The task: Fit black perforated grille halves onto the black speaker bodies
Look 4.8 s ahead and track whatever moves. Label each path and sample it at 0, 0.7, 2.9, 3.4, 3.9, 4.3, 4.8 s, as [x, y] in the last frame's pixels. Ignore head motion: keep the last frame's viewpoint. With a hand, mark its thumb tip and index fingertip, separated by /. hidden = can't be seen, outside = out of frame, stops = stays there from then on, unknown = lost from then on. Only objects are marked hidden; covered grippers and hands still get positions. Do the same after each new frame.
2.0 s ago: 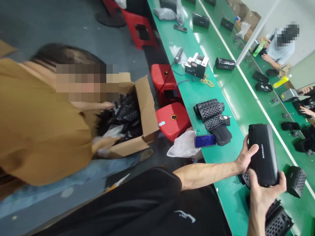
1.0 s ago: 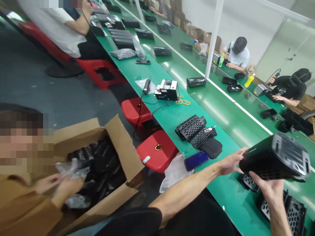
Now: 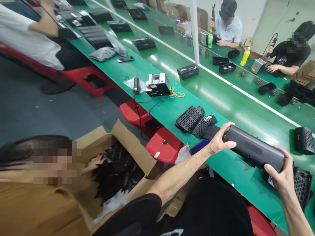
black speaker body: [253, 149] [247, 164] [286, 129] hidden hidden hidden hidden
black perforated grille half: [248, 157] [248, 157] [261, 153] [227, 165] [229, 169] [229, 169] [233, 172]
black fabric liner: hidden hidden hidden hidden [216, 136] [231, 147] [232, 168]
left hand: [236, 146]/[235, 125] [237, 151]/[237, 140] [253, 156]/[252, 156] [219, 172]/[218, 173] [219, 148]/[218, 143] [225, 150]/[219, 138] [231, 174]/[230, 176]
right hand: [266, 163]/[279, 147] [261, 170]/[259, 166] [265, 150]/[270, 155] [231, 146]/[233, 150] [219, 131]/[220, 134] [230, 141]/[231, 147] [235, 161]/[239, 161]

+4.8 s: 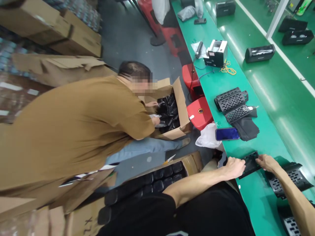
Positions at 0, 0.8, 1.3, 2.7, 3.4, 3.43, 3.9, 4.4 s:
black perforated grille half: [248, 167] [251, 155] [260, 163] [262, 167] [247, 154] [245, 154] [226, 153] [201, 162]
black fabric liner: [249, 163] [251, 154] [259, 162] [261, 166] [247, 153] [245, 153] [226, 151] [201, 160]
left hand: [246, 167]/[243, 168] [239, 146]/[236, 142] [247, 152]/[245, 144] [243, 161]/[246, 148] [231, 160]/[231, 146] [229, 161]/[229, 146] [215, 166]/[210, 151] [197, 178]/[189, 169]
right hand: [254, 159]/[259, 161] [263, 151]/[263, 149] [276, 164]/[272, 158] [279, 166]/[273, 159] [257, 144]/[257, 141] [255, 144]/[254, 140] [233, 142]/[234, 138] [209, 146]/[209, 141]

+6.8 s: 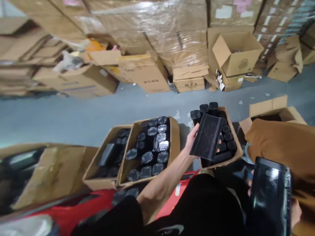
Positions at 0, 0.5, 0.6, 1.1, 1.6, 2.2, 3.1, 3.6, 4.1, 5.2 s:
black perforated grille half: [207, 136] outside outside hidden hidden hidden hidden hidden hidden hidden
black fabric liner: [207, 136] outside outside hidden hidden hidden hidden hidden hidden hidden
black speaker body: [270, 197] outside outside hidden hidden hidden hidden hidden hidden outside
left hand: [200, 124]/[218, 130] [307, 210]/outside outside unknown

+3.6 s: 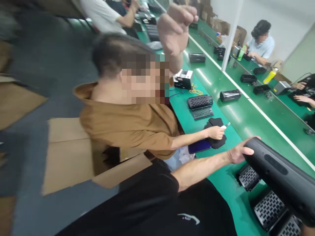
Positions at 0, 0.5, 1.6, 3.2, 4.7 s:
black speaker body: [281, 177] [268, 171] [259, 185] [288, 153] [288, 153]
black perforated grille half: [249, 177] [249, 177] hidden [258, 183] [224, 186]
left hand: [255, 155]/[264, 143] [260, 171]/[264, 144] [250, 161]/[248, 155] [250, 194]/[242, 177] [217, 161]/[218, 159]

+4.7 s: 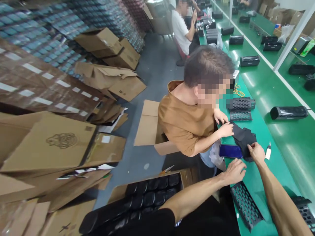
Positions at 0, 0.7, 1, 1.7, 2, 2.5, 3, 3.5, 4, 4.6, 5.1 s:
black perforated grille half: [247, 205] [247, 205] [248, 205] [251, 206] [249, 206] [246, 209] [274, 222] [280, 226] [282, 228] [284, 229] [285, 226]
black fabric liner: [248, 147] [263, 178] [259, 189] [249, 215] [246, 210] [245, 209] [275, 222] [280, 227] [283, 229] [285, 230] [285, 226]
left hand: [244, 172]/[246, 170] [254, 173]/[258, 163] unknown
right hand: [248, 143]/[250, 147] [271, 177]/[265, 180] [267, 216]/[259, 222] [254, 226]/[253, 228] [257, 218]/[257, 229] [264, 219]/[265, 227] outside outside outside outside outside

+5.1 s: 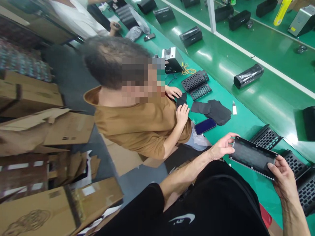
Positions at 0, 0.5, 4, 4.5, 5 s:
black perforated grille half: [253, 157] [252, 154] [236, 152] [235, 147] [237, 143]
black fabric liner: [253, 157] [252, 154] [236, 152] [235, 147] [237, 143]
left hand: [235, 153]/[239, 138] [237, 155]/[240, 138] [236, 153]/[239, 141] [229, 139]/[238, 138] [232, 138]/[241, 134]

